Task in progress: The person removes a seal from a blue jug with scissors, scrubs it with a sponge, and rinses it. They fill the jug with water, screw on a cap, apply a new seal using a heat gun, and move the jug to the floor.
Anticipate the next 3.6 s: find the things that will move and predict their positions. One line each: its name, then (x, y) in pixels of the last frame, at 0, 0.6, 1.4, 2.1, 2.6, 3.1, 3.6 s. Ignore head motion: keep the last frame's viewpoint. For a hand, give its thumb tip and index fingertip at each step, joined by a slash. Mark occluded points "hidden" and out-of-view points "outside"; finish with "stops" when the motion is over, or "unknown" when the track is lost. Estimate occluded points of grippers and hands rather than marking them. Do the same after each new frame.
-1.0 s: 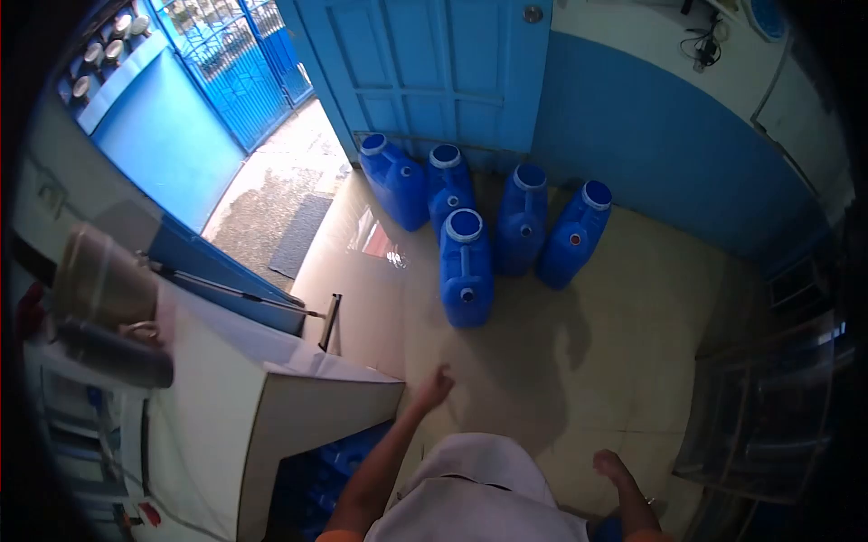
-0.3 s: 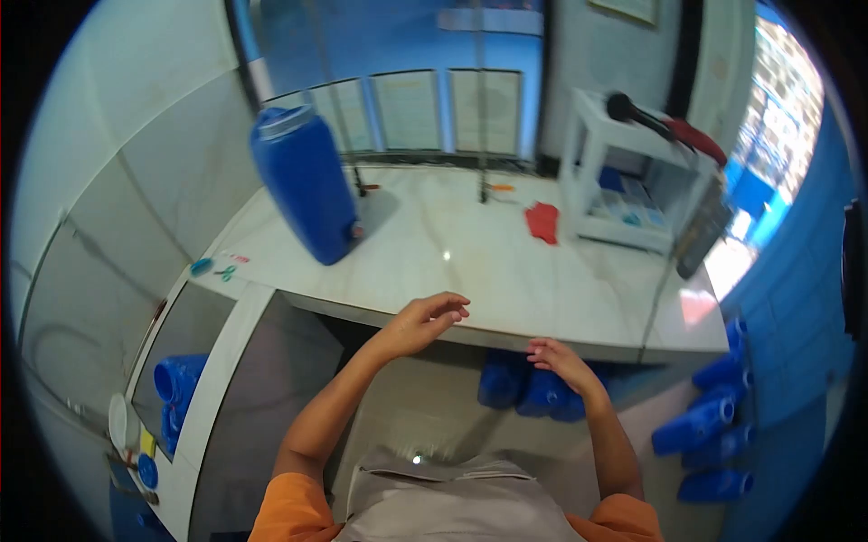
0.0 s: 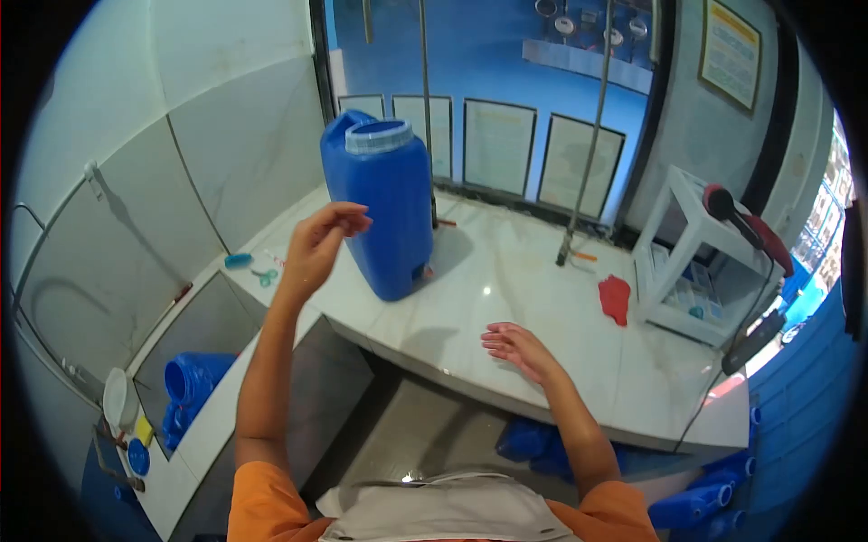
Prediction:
blue plastic water jug: (381, 206) (381, 200) (397, 244) (489, 474) (465, 536) (474, 510) (554, 528)
left hand: (339, 226)/(362, 208) (357, 121)/(367, 111) (370, 144)/(359, 137) (424, 490)/(429, 476) (427, 535)/(434, 527) (469, 523)/(460, 520) (551, 537)/(546, 536)
right hand: (503, 325)/(489, 325) (434, 237)/(420, 241) (452, 277)/(433, 276) (556, 481)/(538, 465) outside outside outside

